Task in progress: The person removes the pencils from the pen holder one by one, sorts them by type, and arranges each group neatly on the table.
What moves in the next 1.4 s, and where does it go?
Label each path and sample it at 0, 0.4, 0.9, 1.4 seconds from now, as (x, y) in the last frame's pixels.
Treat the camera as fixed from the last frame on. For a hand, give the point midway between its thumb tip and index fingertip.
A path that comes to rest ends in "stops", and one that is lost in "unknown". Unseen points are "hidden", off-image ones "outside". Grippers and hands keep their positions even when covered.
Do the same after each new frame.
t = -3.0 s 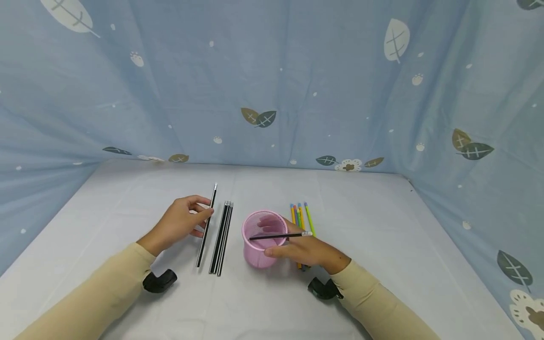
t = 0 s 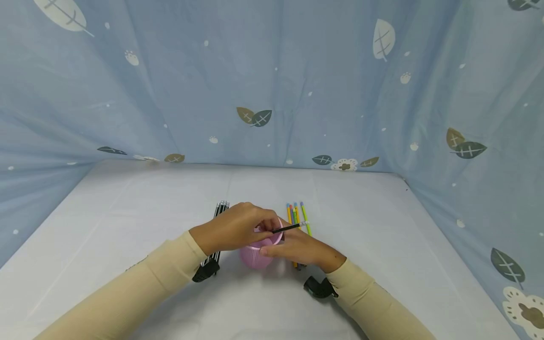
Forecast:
black striped pencil: (275, 230) (279, 219) (249, 178) hidden
left hand: (273, 239) (276, 226) (247, 182) unknown

